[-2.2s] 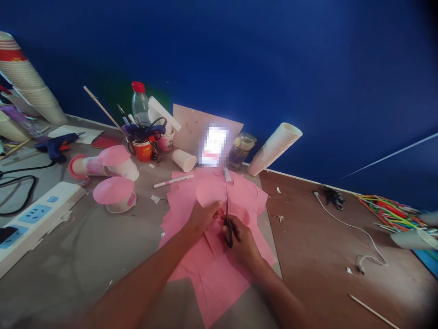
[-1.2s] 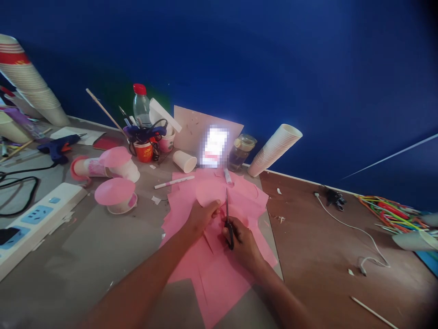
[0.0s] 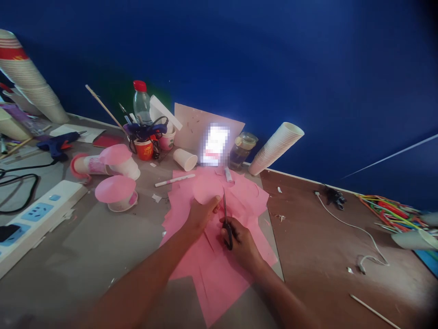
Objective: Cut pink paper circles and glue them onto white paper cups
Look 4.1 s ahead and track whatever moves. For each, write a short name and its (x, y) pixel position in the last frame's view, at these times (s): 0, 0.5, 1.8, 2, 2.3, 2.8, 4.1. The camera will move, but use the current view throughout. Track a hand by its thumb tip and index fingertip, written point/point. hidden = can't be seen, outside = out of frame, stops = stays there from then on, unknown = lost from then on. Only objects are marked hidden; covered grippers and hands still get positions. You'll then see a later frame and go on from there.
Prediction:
pink paper circle: (208, 189) (209, 189) (212, 192) (212, 192) (212, 192) (212, 192) (215, 195)
left hand: (218, 197)/(217, 206) (218, 198)/(217, 208) (222, 202)/(218, 212) (222, 203)/(216, 213) (221, 203)/(216, 214) (220, 203)/(215, 214) (224, 207)/(220, 216)

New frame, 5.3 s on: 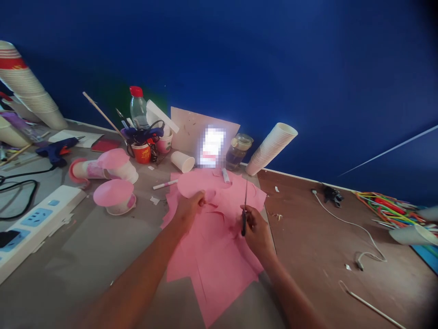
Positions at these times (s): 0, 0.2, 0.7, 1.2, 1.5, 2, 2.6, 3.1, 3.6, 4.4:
black-handled scissors: (244, 212) (244, 207) (227, 212) (221, 228) stops
pink paper circle: (192, 186) (186, 182) (192, 184) (194, 183) (195, 184) (196, 184) (204, 187) (207, 188) stops
white paper cup rim ring: hidden hidden hidden hidden hidden hidden (256, 198) (262, 206) (259, 200) (233, 205)
pink paper offcut: (229, 212) (229, 212) (229, 212) (229, 212) (238, 211) (239, 214) (243, 214) (242, 215) (242, 216) (225, 224)
left hand: (204, 193)/(202, 200) (199, 189)/(198, 193) (204, 192)/(202, 200) (205, 191)/(203, 199) (205, 192)/(203, 200) (206, 192)/(206, 197) (212, 197)/(211, 203) (215, 200)/(211, 208) (216, 200)/(212, 206) (217, 200)/(214, 204)
right hand: (239, 216)/(239, 207) (244, 215)/(246, 200) (234, 220)/(233, 211) (249, 209)/(258, 196) (244, 212)/(240, 204) (254, 210)/(241, 210) (259, 219)/(247, 207) (254, 214)/(247, 205) (258, 215)/(245, 206) (257, 210)/(255, 197)

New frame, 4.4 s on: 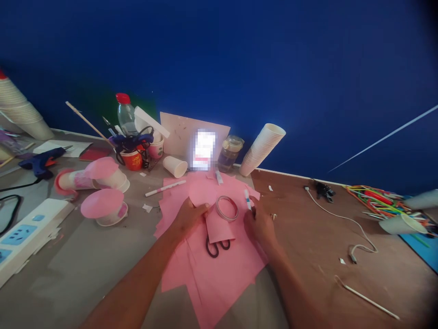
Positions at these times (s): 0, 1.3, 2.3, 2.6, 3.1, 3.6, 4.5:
pink paper circle: (203, 194) (199, 204) (219, 229) (208, 226) (204, 220) stops
white marker with blue band: (248, 202) (253, 206) (236, 220) (228, 218) (237, 217) (244, 215) (246, 213)
white paper cup rim ring: (227, 208) (260, 195) (263, 201) stops
pink paper offcut: (219, 228) (261, 191) (265, 195) stops
left hand: (210, 204)/(207, 208) (199, 196)/(197, 201) (212, 213)/(214, 198) (215, 224)/(219, 220) (210, 221)/(217, 220) (220, 224)/(222, 220) (224, 223)/(225, 220)
right hand: (251, 211)/(249, 198) (251, 211)/(251, 199) (230, 218)/(233, 211) (227, 219)/(227, 210) (235, 219)/(234, 222) (236, 220)/(232, 216) (239, 219)/(233, 217)

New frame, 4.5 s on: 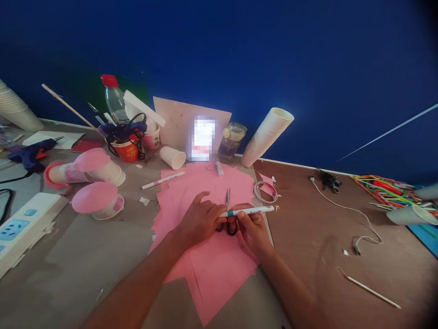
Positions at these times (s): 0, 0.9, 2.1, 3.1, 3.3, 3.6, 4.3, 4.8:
white marker with blue band: (247, 211) (266, 202) (235, 225) (231, 225) (234, 224) (250, 218) (252, 220) (245, 217)
left hand: (224, 216)/(225, 214) (205, 202)/(213, 198) (205, 209)/(211, 206) (206, 209)/(210, 207) (206, 209)/(211, 206) (204, 203)/(213, 197) (209, 205)/(220, 201) (213, 207)/(223, 205)
right hand: (240, 212)/(233, 210) (260, 201)/(253, 201) (221, 222)/(215, 223) (218, 223)/(213, 225) (221, 222)/(215, 222) (238, 211)/(233, 201) (249, 215)/(241, 213) (241, 214)/(234, 213)

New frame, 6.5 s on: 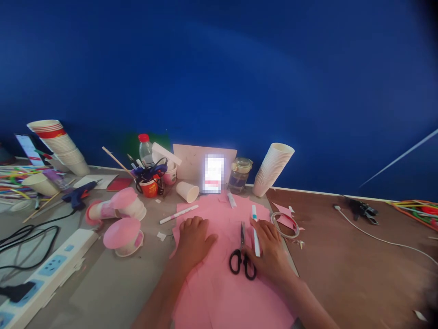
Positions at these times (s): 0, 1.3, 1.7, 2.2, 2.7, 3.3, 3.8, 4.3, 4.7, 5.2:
black-handled scissors: (242, 252) (242, 252) (244, 251) (245, 252) (246, 257) (249, 246) (257, 239) (260, 235) (263, 235) (255, 253)
pink paper circle: (205, 236) (218, 238) (218, 233) (217, 229) (221, 229) (217, 224) (228, 234) (236, 238) (240, 235) (227, 227)
left hand: (213, 234)/(209, 229) (207, 225)/(207, 230) (210, 220)/(203, 211) (207, 219)/(201, 210) (209, 225)/(206, 216) (206, 220)/(203, 213) (216, 228)/(213, 218) (223, 231)/(219, 220) (238, 246)/(233, 251) (219, 228)/(216, 236)
right hand: (246, 244)/(249, 221) (258, 246)/(253, 236) (244, 253)/(240, 249) (248, 259)/(246, 261) (252, 265)/(249, 264) (254, 256)/(244, 247) (255, 242)/(248, 231) (249, 242)/(251, 231) (252, 239)/(254, 230) (250, 255)/(243, 245)

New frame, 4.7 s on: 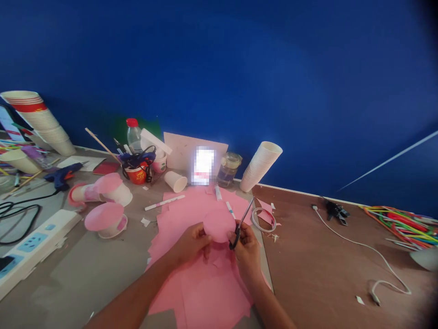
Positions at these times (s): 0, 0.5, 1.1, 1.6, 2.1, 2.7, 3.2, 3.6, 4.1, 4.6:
black-handled scissors: (240, 228) (230, 243) (221, 250) (218, 249) stops
pink paper circle: (219, 226) (208, 218) (205, 218) (208, 221) (209, 221) stops
left hand: (215, 236)/(211, 240) (200, 219)/(196, 225) (196, 215)/(196, 222) (201, 217)/(200, 224) (203, 219)/(203, 227) (204, 220)/(204, 226) (206, 220)/(204, 228) stops
right hand: (229, 231)/(233, 222) (224, 245)/(221, 235) (215, 253)/(213, 244) (213, 256)/(211, 247) (214, 256)/(211, 246) (214, 255)/(210, 245) stops

